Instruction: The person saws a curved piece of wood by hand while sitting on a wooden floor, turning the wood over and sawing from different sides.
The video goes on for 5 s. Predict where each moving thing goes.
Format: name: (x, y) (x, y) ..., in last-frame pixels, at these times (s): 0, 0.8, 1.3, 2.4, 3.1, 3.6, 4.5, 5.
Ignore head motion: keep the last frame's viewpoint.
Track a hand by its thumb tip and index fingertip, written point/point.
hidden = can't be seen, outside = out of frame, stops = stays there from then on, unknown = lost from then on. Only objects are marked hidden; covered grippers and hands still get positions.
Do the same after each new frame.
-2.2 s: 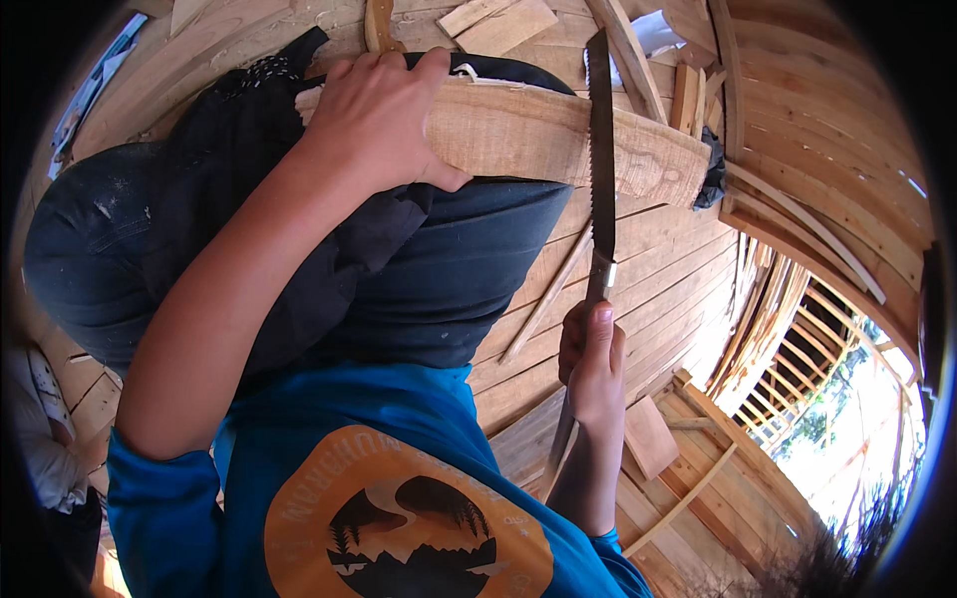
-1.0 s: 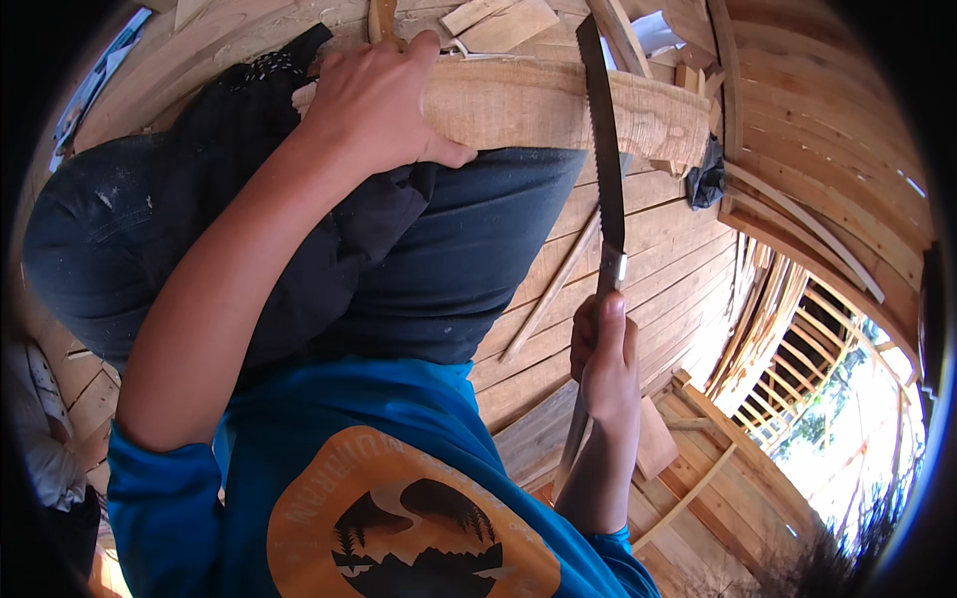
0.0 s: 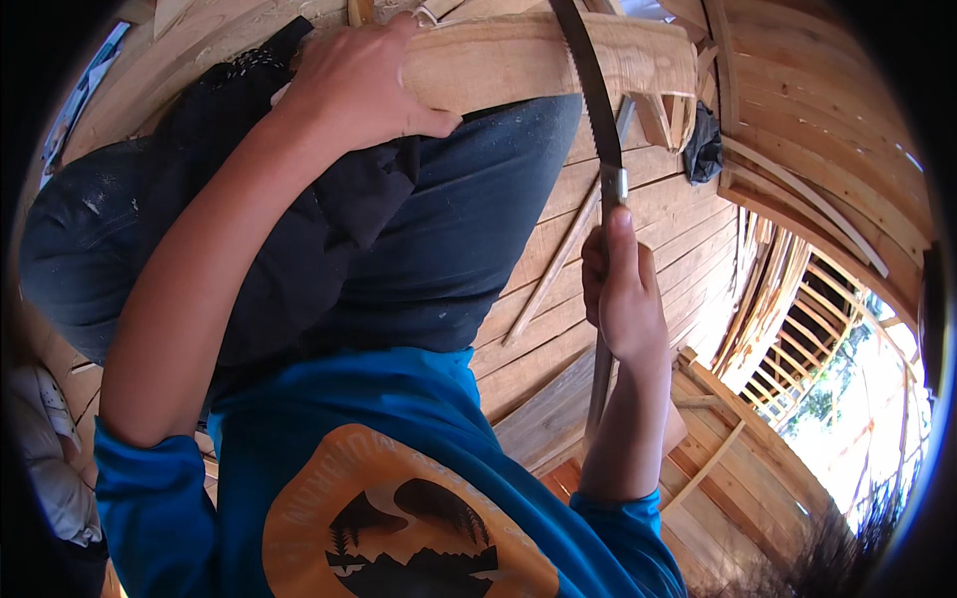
flat wooden plank with a jagged end: (501, 60) (495, 45) outside outside outside outside (219, 10) (219, 9)
long-handled hand saw: (613, 176) (639, 218) (629, 220) (519, 13) outside stops
machete with a wooden handle: (360, 7) (360, 7) (360, 7) (360, 7) (360, 7) outside outside outside
left hand: (441, 125)/(412, 36) (397, 103)/outside (364, 32)/outside unknown
right hand: (620, 203)/(596, 267) (652, 243)/(638, 310) (601, 258)/(586, 316) (502, 33)/(519, 41) outside (348, 9)/outside (321, 2)/(339, 3) (293, 61)/(297, 52)

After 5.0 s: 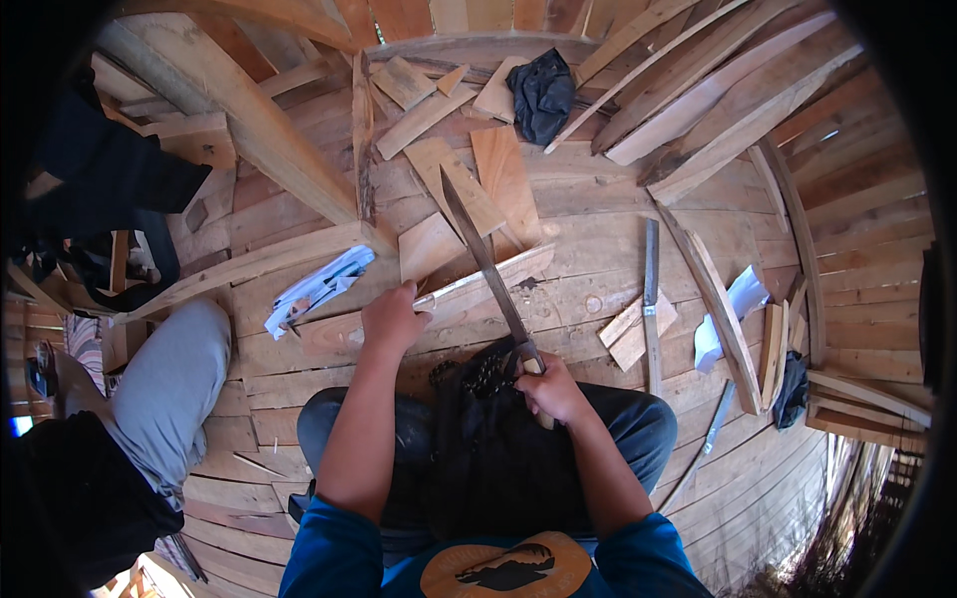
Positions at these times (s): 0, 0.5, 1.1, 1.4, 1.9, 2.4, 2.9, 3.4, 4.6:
flat wooden plank with a jagged end: (456, 296) (456, 297) (457, 298) (457, 293) (461, 296) (468, 298) (467, 293) (467, 293) (524, 243)
machete with a wooden handle: (498, 287) (497, 285) (498, 287) (499, 288) (501, 286) (525, 308) (504, 301) (524, 300) (557, 266)
left hand: (429, 318)/(411, 298) (429, 319)/(411, 298) (428, 319)/(411, 292) (426, 316)/(415, 291) (435, 319)/(426, 297) (434, 314)/(430, 293) (436, 315)/(434, 294) (437, 312)/(435, 292) (476, 316)/(476, 304)
right hand: (517, 382)/(519, 375) (520, 380)/(524, 375) (526, 379)/(527, 378) (527, 372)/(526, 372) (527, 363)/(527, 365) (545, 394)/(547, 385) (534, 386)/(543, 376) (545, 382)/(545, 375) (546, 333)/(565, 322)

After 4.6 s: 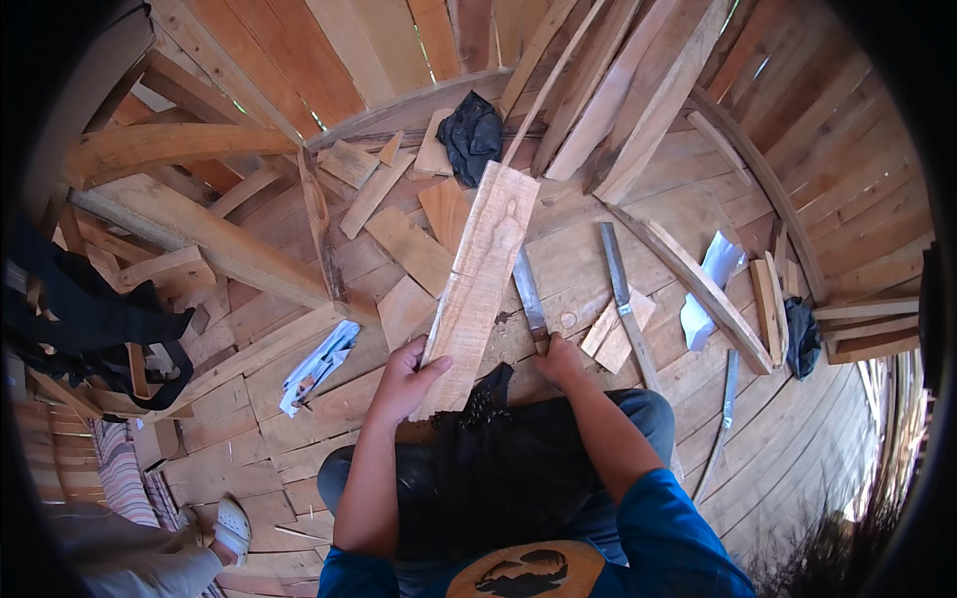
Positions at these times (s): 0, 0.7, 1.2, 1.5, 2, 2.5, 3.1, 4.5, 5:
flat wooden plank with a jagged end: (477, 284) (565, 293) (579, 320) (572, 319) (570, 324) (573, 325) (593, 313) (581, 457) (585, 449)
long-handled hand saw: (624, 306) (624, 306) (624, 306) (624, 306) (624, 306) (624, 306) (624, 306) (733, 279) (667, 412)
left hand: (450, 360)/(449, 349) (533, 460)/(528, 415) (550, 514)/(547, 458) (546, 519)/(544, 467) (542, 520)/(536, 474) (542, 517)/(534, 479) (556, 520)/(542, 497) (533, 496)/(522, 478) (541, 502)/(516, 452)
right hand: (534, 358)/(551, 343) (577, 415)/(568, 382) (595, 477)/(589, 442) (589, 488)/(581, 452) (583, 487)/(571, 449) (584, 480)/(570, 442) (592, 475)/(562, 430) (703, 380)/(699, 376) (671, 515)/(660, 509)

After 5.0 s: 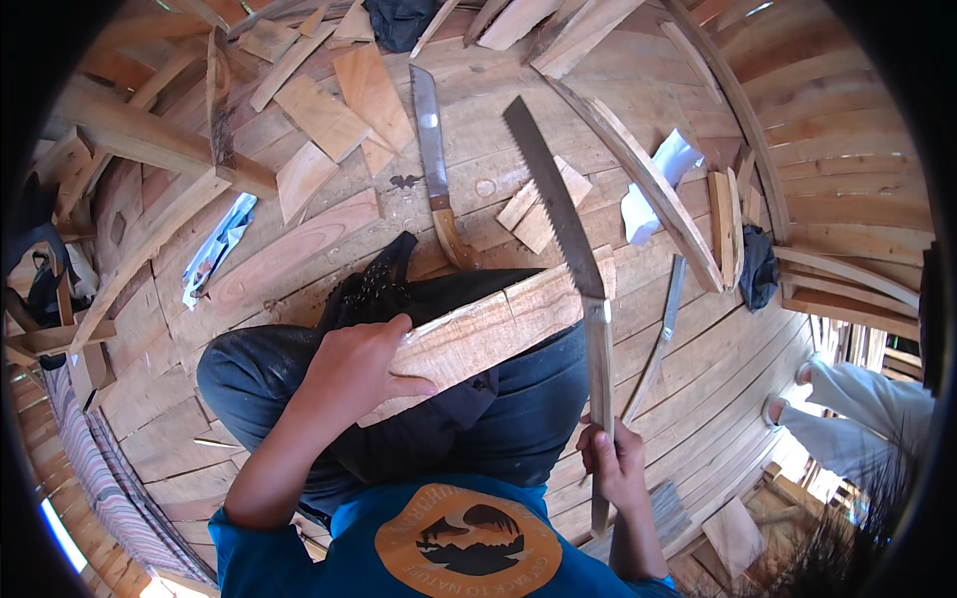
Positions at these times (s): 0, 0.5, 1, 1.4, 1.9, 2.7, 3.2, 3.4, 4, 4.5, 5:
flat wooden plank with a jagged end: (486, 332) (483, 335) (481, 335) (481, 337) (480, 340) (476, 341) (476, 342) (478, 342) (496, 330) (485, 316) (518, 328)
long-handled hand saw: (595, 303) (556, 383) (569, 380) (574, 379) (571, 384) (574, 381) (575, 383) (579, 391) (593, 397) (597, 378) (588, 351)
left hand: (432, 396)/(402, 331) (433, 393)/(404, 329) (435, 389)/(406, 328) (435, 388)/(406, 330) (437, 394)/(406, 332) (439, 394)/(408, 331) (439, 395)/(408, 332) (438, 392)/(408, 338) (437, 375)/(411, 334) (436, 374)/(411, 321) (466, 369)/(451, 308)
right hand: (596, 429)/(583, 419) (573, 472)/(574, 452) (578, 469)/(577, 462) (579, 473)/(578, 456) (582, 474)/(588, 456) (583, 469)/(589, 451) (580, 474)/(584, 459) (579, 485)/(584, 481) (592, 503)/(598, 504) (592, 484)/(598, 489) (583, 459)/(587, 470)

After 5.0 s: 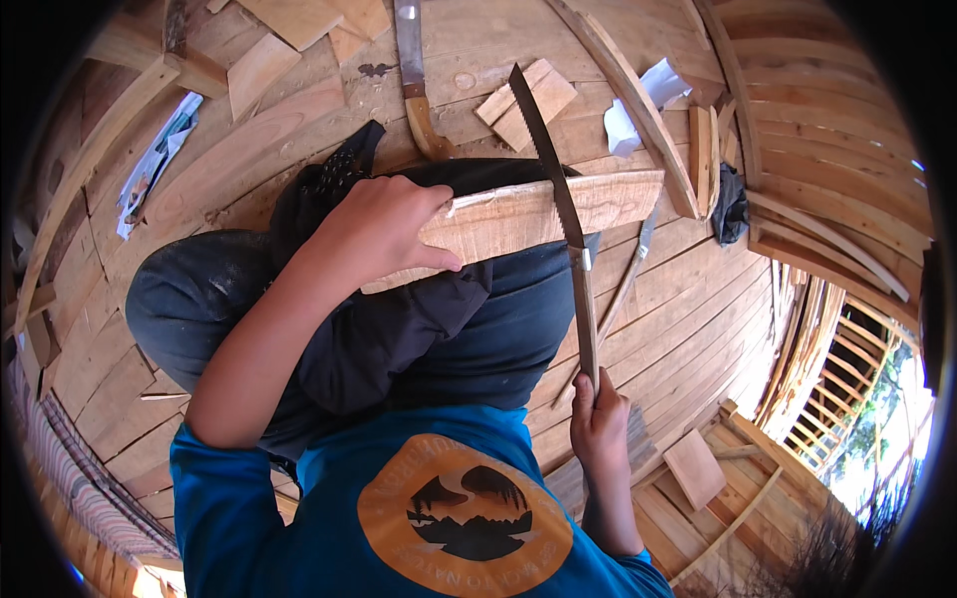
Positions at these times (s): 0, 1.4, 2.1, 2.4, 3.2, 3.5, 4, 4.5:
flat wooden plank with a jagged end: (511, 220) (502, 215) (502, 206) (516, 234) (510, 213) (507, 195) (498, 187) (511, 216)
long-handled hand saw: (579, 256) (581, 267) (594, 296) (602, 317) (583, 298) (582, 267) (615, 286) (607, 280)
left hand: (451, 266)/(431, 197) (458, 265)/(423, 197) (457, 251)/(423, 189) (463, 265)/(438, 200) (458, 271)/(411, 184) (474, 258)/(409, 178) (471, 252)/(414, 186) (455, 266)/(425, 190)
right hand: (579, 373)/(580, 387) (565, 388)/(568, 397) (575, 410)/(581, 419) (583, 434)/(587, 444) (576, 418)/(583, 425) (571, 396)/(578, 404) (600, 411)/(606, 425) (598, 408)/(603, 423)

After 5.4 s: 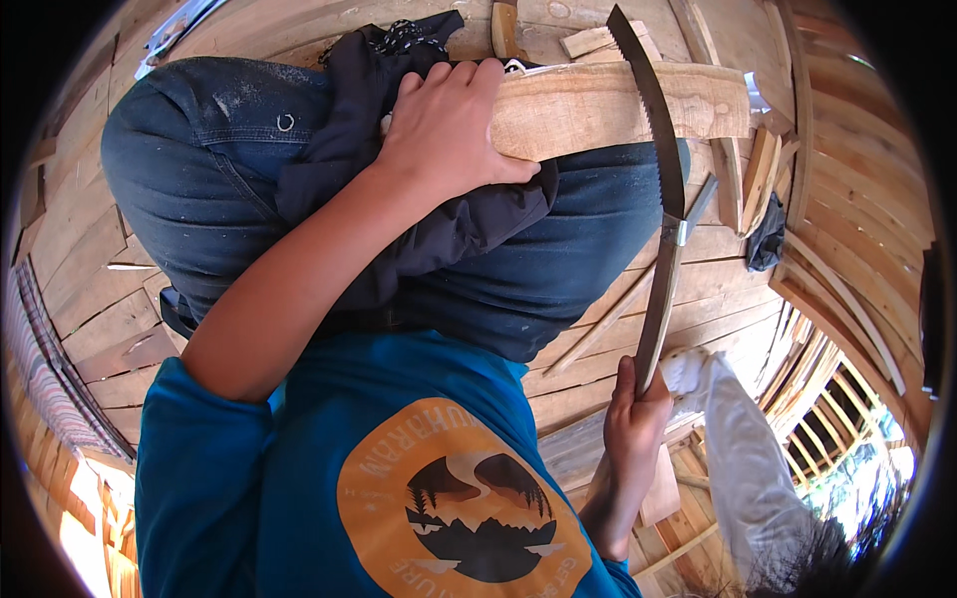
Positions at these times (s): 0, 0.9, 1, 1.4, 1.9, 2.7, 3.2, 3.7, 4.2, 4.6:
flat wooden plank with a jagged end: (576, 109) (586, 147) (581, 141) (589, 144) (592, 171) (594, 77) outside outside (546, 25) (512, 74)
long-handled hand saw: (673, 229) (672, 262) (668, 247) (672, 271) (674, 240) (653, 140) (698, 41) (718, 8) (740, 61) (762, 78)
left hand: (520, 164)/(491, 81) (508, 181)/(507, 89) (506, 180)/(502, 91) (505, 180)/(503, 83) (507, 195)/(517, 103) (499, 112)/(476, 16) (500, 40)/outside (477, 23)/(553, 44) (537, 114)/(622, 106) (512, 185)/(526, 174)
right hand: (629, 358)/(625, 372) (638, 388)/(636, 402) (633, 373)/(630, 384) (637, 396)/(637, 412) (631, 380)/(628, 394) (626, 311)/(624, 325) (665, 188)/(658, 200) (663, 146)/(659, 169) (651, 212)/(659, 221) (644, 232)/(686, 226)

